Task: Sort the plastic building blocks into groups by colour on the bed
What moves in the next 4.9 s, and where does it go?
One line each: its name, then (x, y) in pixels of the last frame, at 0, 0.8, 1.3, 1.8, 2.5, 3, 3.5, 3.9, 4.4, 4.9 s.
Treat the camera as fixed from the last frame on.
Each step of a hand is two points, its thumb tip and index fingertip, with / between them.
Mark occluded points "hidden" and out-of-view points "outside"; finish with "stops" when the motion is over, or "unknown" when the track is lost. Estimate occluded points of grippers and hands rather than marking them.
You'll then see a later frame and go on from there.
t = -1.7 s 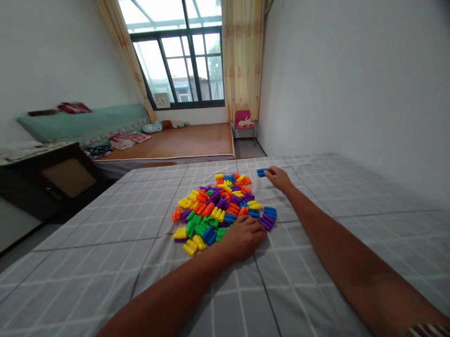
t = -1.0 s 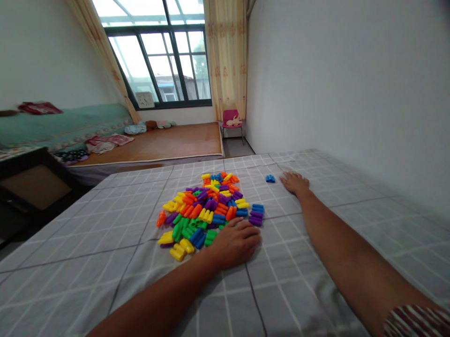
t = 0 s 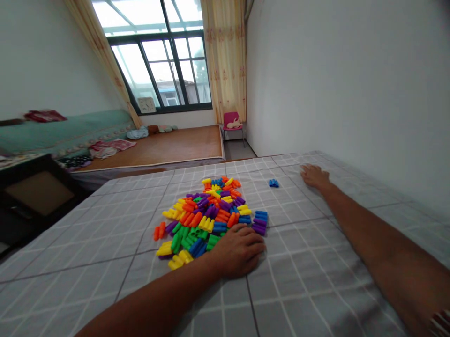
left hand: (261, 258)/(268, 251) (175, 197)/(174, 190) (181, 189)/(177, 183) (178, 196)/(175, 190) (230, 234)/(238, 225) (296, 298)/(303, 276) (296, 298)/(304, 277) (294, 295)/(301, 276) (224, 218)/(228, 208) (202, 201)/(204, 197)

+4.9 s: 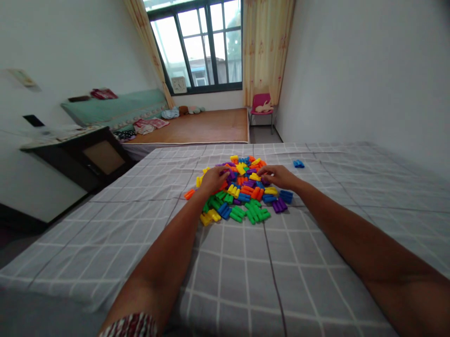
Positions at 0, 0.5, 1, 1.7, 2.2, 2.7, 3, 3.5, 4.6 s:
orange building block: hidden hidden (280, 179) (302, 175) stops
left hand: (229, 173)/(230, 170) (227, 174)/(233, 171) (237, 179)/(243, 177) (240, 181)/(245, 179) (224, 177)/(228, 178) (222, 182)/(226, 182) (223, 173)/(228, 172) (222, 184)/(226, 183) (220, 179)/(227, 177)
right hand: (263, 178)/(258, 177) (259, 182)/(255, 180) (283, 187)/(279, 183) (302, 182)/(296, 175) (274, 173)/(267, 172) (245, 186)/(238, 182) (256, 177)/(252, 176) (245, 186)/(245, 179) (278, 175)/(275, 169)

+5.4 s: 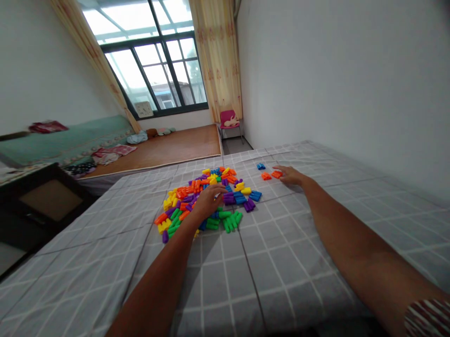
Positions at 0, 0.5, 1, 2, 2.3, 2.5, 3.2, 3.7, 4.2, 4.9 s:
orange building block: (276, 174) (274, 181) (269, 180) stops
orange building block: hidden hidden hidden hidden hidden (212, 180) (279, 170) (273, 174) stops
left hand: (222, 195)/(228, 193) (217, 197)/(223, 195) (218, 197)/(224, 197) (191, 199)/(194, 195) (192, 196)/(193, 194) (193, 193)/(196, 193) (222, 187)/(228, 186) (223, 191)/(231, 187) (220, 192)/(229, 191) (230, 180)/(226, 177)
right hand: (280, 178)/(272, 169) (277, 185)/(275, 180) (273, 184)/(272, 179) (206, 191)/(199, 191) unknown

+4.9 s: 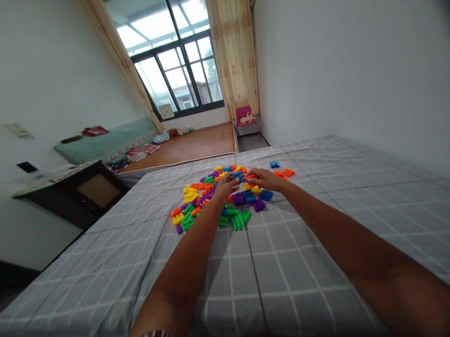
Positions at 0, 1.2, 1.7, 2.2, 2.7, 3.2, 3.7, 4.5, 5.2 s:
blue building block: (240, 176) (285, 158) (286, 161) (282, 161) stops
blue building block: (266, 195) (266, 195) (266, 195) (266, 195) (266, 195) (266, 195) (266, 195) (285, 156) (281, 158)
left hand: (239, 178)/(236, 174) (241, 194)/(244, 192) (241, 194)/(244, 192) (241, 195)/(244, 192) (241, 195)/(244, 192) (241, 195)/(244, 193) (231, 190)/(237, 187) (235, 198)/(240, 195) (201, 188)/(202, 185)
right hand: (249, 183)/(247, 182) (286, 164)/(283, 159) (288, 165)/(284, 160) (281, 168)/(278, 160) (278, 166)/(274, 160) (284, 165)/(280, 160) (264, 183)/(262, 181) (282, 157)/(286, 153) (256, 159)/(257, 157)

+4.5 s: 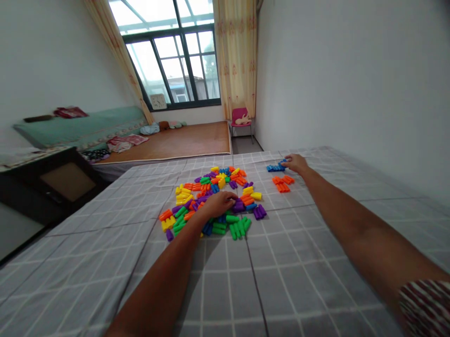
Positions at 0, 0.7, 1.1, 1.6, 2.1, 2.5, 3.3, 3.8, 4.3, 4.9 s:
blue building block: hidden hidden hidden (232, 186) (246, 180) (251, 187) (270, 159) (268, 164) stops
blue building block: hidden hidden hidden (215, 198) (220, 187) (216, 194) (219, 193) (219, 194) (219, 190) (231, 191)
left hand: (234, 202)/(238, 199) (196, 189)/(197, 186) (192, 191)/(196, 188) (216, 199)/(223, 192) (223, 194)/(219, 186) (221, 197)/(220, 189) (223, 199)/(226, 189) (224, 200)/(226, 190) (223, 197)/(228, 182) (230, 198)/(236, 183)
right hand: (281, 163)/(285, 159) (257, 163)/(256, 161) (229, 180)/(225, 175) (238, 190)/(233, 182) (245, 187)/(244, 182) (250, 180)/(251, 181) (269, 157)/(274, 158) (266, 164)/(273, 161) (254, 162)/(255, 164) (236, 191)/(237, 185)

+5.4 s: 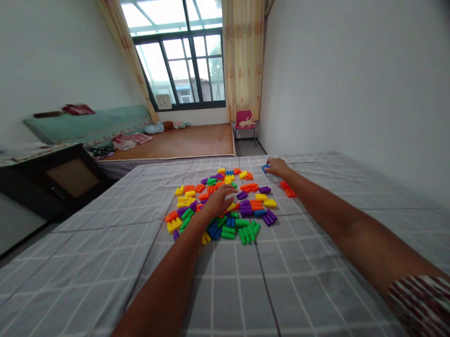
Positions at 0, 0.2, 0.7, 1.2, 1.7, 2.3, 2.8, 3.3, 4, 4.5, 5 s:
blue building block: hidden (216, 232) (216, 232) (216, 232) (217, 229) (246, 201) (269, 166) (270, 171) stops
blue building block: hidden hidden hidden hidden hidden (230, 221) (230, 221) (230, 221) (230, 221) (234, 212) (253, 198)
left hand: (233, 198)/(238, 193) (231, 198)/(237, 193) (211, 186)/(216, 182) (208, 197)/(213, 195) (209, 196)/(213, 195) (228, 208)/(232, 209) (227, 206)/(231, 207) (227, 207)/(232, 207) (203, 204)/(210, 199) (205, 198)/(213, 194) (230, 203)/(234, 202)
right hand: (266, 170)/(268, 165) (263, 171)/(267, 167) (267, 175)/(263, 168) (218, 227)/(209, 219) (215, 236)/(211, 228) (251, 205)/(245, 198) (272, 168)/(269, 163) (273, 173)/(269, 167) (236, 212)/(228, 211) (237, 206)/(234, 208) (258, 202)/(248, 199)

